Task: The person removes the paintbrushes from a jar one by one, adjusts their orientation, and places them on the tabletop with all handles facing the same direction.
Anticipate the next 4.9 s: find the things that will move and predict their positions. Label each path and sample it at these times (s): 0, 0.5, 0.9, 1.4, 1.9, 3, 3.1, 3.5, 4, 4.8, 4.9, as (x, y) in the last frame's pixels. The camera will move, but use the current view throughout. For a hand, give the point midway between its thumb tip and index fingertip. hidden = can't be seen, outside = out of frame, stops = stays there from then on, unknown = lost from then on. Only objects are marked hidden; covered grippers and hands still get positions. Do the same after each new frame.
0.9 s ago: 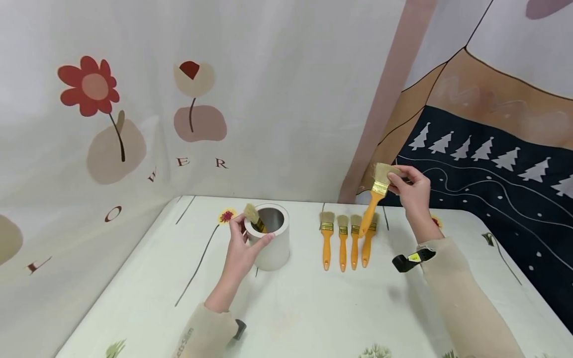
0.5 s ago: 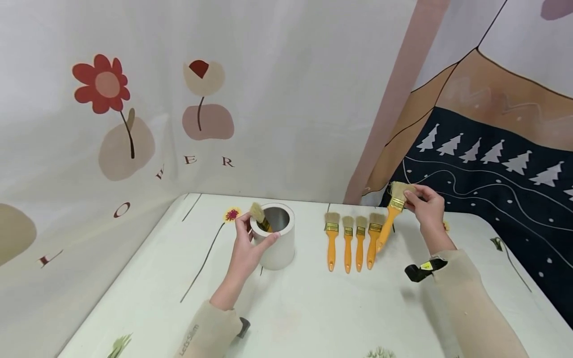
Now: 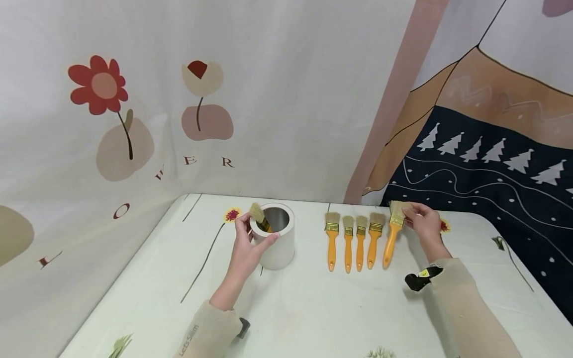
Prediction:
wide paintbrush with orange handle: (394, 232) (394, 237) (393, 237) (398, 247) stops
right hand: (399, 206) (395, 215) (393, 217) (397, 216) (397, 207) (361, 203) (356, 202) (334, 200) (281, 200) (252, 212) (257, 204)

